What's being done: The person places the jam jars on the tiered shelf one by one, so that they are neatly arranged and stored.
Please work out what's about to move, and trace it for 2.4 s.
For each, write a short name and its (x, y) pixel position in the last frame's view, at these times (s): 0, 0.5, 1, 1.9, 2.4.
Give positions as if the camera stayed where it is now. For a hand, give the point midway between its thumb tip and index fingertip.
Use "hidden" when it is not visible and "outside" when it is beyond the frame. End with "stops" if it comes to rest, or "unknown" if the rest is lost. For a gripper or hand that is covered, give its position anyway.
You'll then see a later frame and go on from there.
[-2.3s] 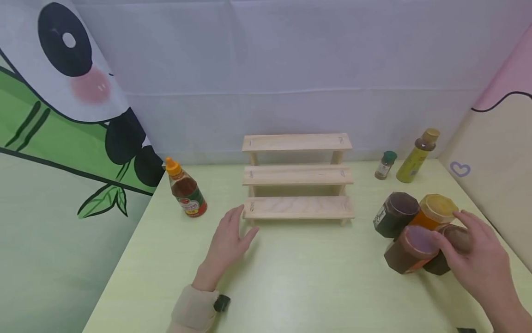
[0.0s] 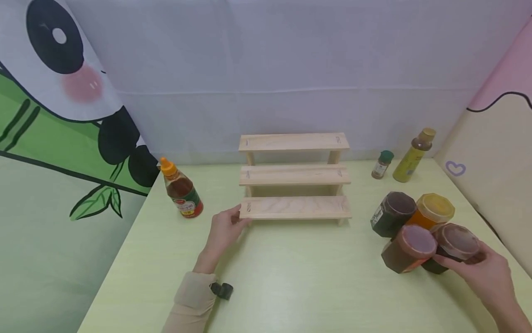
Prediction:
dark red jam jar with pink label: (451, 247) hidden hidden (335, 147) (300, 130)

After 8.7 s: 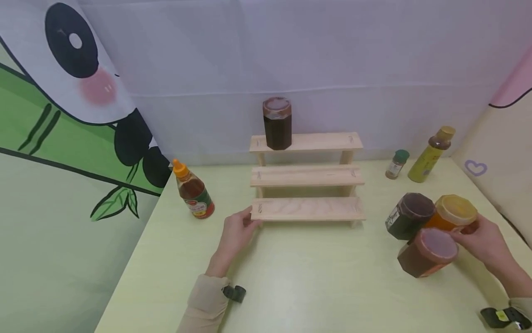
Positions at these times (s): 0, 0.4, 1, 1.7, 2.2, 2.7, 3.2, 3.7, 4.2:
orange jam jar with yellow lid: (451, 214) (451, 213) (451, 211) (471, 203) (473, 181) (435, 150) (390, 137) (362, 126) (342, 120)
right hand: (442, 227) (440, 225) (438, 223) (455, 204) (458, 180) (422, 153) (377, 140) (349, 129) (333, 123)

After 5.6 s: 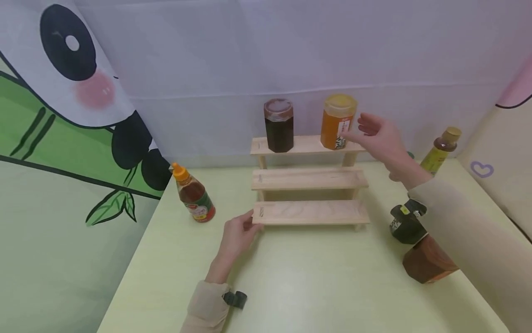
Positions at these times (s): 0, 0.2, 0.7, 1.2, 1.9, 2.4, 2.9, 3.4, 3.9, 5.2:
red jam jar with orange label: (427, 260) (427, 260) (427, 260) (427, 260) (427, 260) (427, 260) (427, 260) (437, 258) (436, 257) (350, 207)

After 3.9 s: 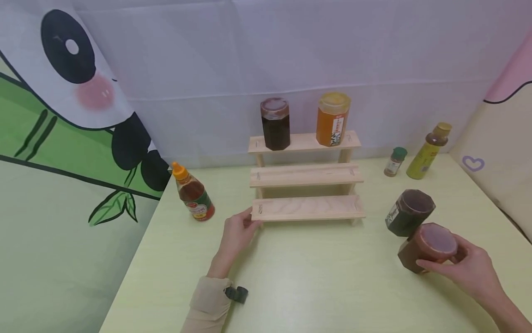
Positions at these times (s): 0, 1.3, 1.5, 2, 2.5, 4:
red jam jar with orange label: (427, 247) (345, 201) (330, 189) (300, 168) (284, 162) (278, 160)
right hand: (419, 246) (335, 199) (319, 188) (289, 167) (274, 161) (293, 185)

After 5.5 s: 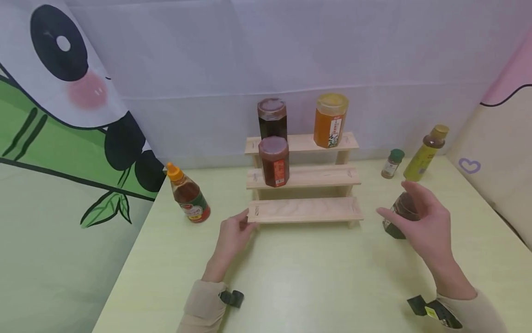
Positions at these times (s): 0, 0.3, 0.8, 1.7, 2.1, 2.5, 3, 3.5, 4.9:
dark purple jam jar with white label: (404, 214) (404, 214) (404, 214) (408, 214) (408, 215) (408, 216) (406, 214) (398, 191) (337, 158)
right hand: (383, 196) (400, 197) (410, 204) (394, 215) (395, 216) (396, 216) (393, 213) (384, 192) (325, 159)

